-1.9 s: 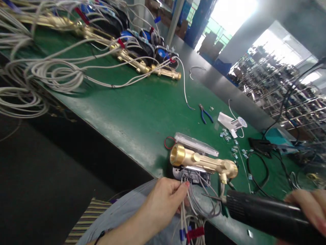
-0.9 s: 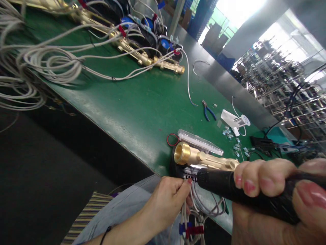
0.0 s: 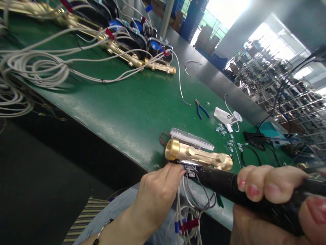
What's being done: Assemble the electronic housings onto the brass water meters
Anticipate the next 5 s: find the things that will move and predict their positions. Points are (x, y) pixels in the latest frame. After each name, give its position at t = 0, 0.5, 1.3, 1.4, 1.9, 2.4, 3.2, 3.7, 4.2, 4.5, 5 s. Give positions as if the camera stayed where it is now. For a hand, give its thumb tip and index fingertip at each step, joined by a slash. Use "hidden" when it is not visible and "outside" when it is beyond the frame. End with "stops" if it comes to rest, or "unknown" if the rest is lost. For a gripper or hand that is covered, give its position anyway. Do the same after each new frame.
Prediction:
black electric screwdriver: (265, 196) (257, 186) (286, 191) (290, 191) outside (275, 160) (275, 183) stops
brass water meter with black housing and cables: (194, 159) (193, 159) (191, 156) (191, 157) (195, 158) (201, 161) (201, 161) (202, 164) (196, 162) stops
black tweezers: hidden hidden hidden hidden (229, 164) (229, 164) (234, 164) (250, 184) (201, 194) (199, 193) (198, 196)
left hand: (182, 173)/(183, 174) (177, 192)/(184, 186) (183, 179)/(192, 174) (183, 179)/(190, 176) unknown
right hand: (309, 192)/outside (292, 192)/(310, 169) (280, 170)/(302, 168) (282, 169)/(303, 166) outside (273, 160)/(270, 162) (233, 169)/(235, 182) (260, 209)/(251, 200) (208, 225)/(207, 202) (211, 223)/(207, 199) (213, 227)/(206, 203)

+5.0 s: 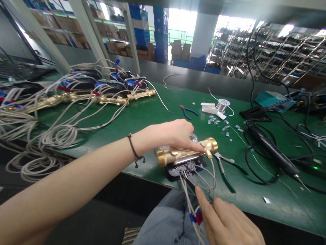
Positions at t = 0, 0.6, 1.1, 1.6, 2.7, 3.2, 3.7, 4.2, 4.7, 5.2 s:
left hand: (206, 153)/(187, 142) (208, 152)/(183, 146) (209, 151)/(181, 149) (208, 149)/(180, 150) (208, 151)/(182, 148) (209, 151)/(183, 148) (209, 151)/(184, 147) (209, 151)/(184, 148) (209, 152)/(184, 147) (174, 195)/(182, 185)
right hand: (210, 208)/(198, 190) (205, 218)/(196, 198) (210, 211)/(198, 191) (200, 211)/(190, 191) (192, 191)/(193, 201) (192, 191)/(191, 198) stops

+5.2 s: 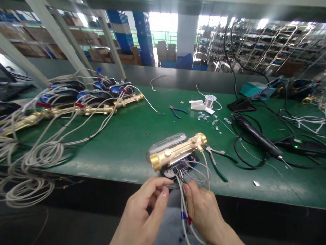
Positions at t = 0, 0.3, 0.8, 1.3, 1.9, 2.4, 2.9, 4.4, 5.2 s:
left hand: (164, 194)/(172, 183) (164, 188)/(174, 175) (162, 188)/(173, 176) (161, 188)/(173, 175) (163, 188)/(173, 175) (163, 188)/(173, 175) (166, 184)/(172, 174) (168, 185)/(173, 175) (166, 188)/(174, 178)
right hand: (187, 187)/(186, 194) (185, 186)/(186, 193) (184, 185)/(187, 194) (186, 186)/(186, 194) (188, 190)/(190, 201) (195, 186)/(196, 194) (195, 188)/(192, 194) (182, 185)/(183, 197) (183, 185)/(182, 195)

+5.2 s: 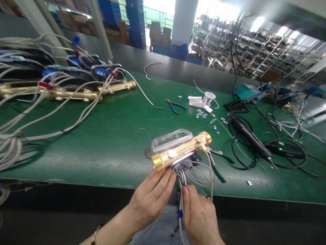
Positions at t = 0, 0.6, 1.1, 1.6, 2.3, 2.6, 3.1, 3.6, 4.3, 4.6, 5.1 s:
brass water meter with black housing and cables: (181, 154) (179, 156) (182, 160) (182, 161) (182, 159) (184, 157) (184, 156) (184, 157) (188, 152) (189, 153) (192, 153)
black tweezers: (182, 183) (184, 182) (199, 183) (194, 189) (194, 188) (193, 187) (195, 183) (196, 182) (196, 178) (196, 178) (201, 180)
left hand: (166, 193)/(176, 182) (198, 149)/(180, 144) (202, 149)/(181, 149) (189, 150)/(190, 145) (185, 149)/(190, 145) (201, 147)/(184, 145) (203, 151)/(182, 149) (201, 153)/(182, 152) (186, 167)/(196, 147) (191, 161)/(197, 145) (195, 161)/(202, 144)
right hand: (186, 190)/(183, 199) (193, 195)/(186, 195) (207, 191)/(204, 198) (204, 211)/(196, 193) (197, 204)/(196, 188) (195, 202)/(194, 187) (202, 196)/(195, 181) (198, 193)/(195, 180) (202, 192)/(196, 178) (203, 191)/(196, 178) (208, 189)/(201, 179)

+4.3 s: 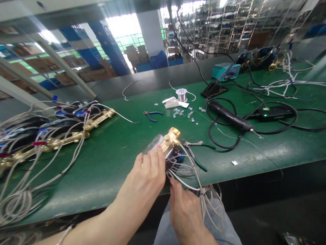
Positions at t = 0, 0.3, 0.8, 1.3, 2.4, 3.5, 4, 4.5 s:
brass water meter with black housing and cables: (162, 156) (163, 156) (163, 156) (163, 156) (160, 156) (159, 162) stops
black tweezers: (170, 178) (170, 179) (173, 179) (180, 182) hidden hidden (241, 126) (186, 125)
left hand: (153, 172)/(161, 150) (155, 165)/(160, 148) (154, 165)/(160, 146) (163, 170)/(167, 165) (159, 170)/(165, 165) (111, 150)/(108, 149) unknown
right hand: (177, 190)/(171, 178) (177, 189)/(170, 179) (179, 185)/(172, 178) (187, 189)/(180, 182) (194, 183)/(183, 177) unknown

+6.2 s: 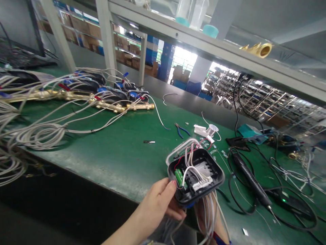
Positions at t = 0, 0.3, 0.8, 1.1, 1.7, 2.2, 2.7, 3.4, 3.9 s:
brass water meter with black housing and cables: (196, 174) (184, 166) (179, 166) (180, 166) (184, 164) (185, 171) (186, 171) (187, 173) (187, 173)
left hand: (180, 178)/(182, 191) (170, 166)/(167, 179) (171, 164)/(165, 178) (170, 166)/(162, 171) (200, 180)/(190, 149) (199, 184)/(191, 152) (199, 185)/(192, 152) (199, 188)/(195, 154) (200, 186)/(195, 155)

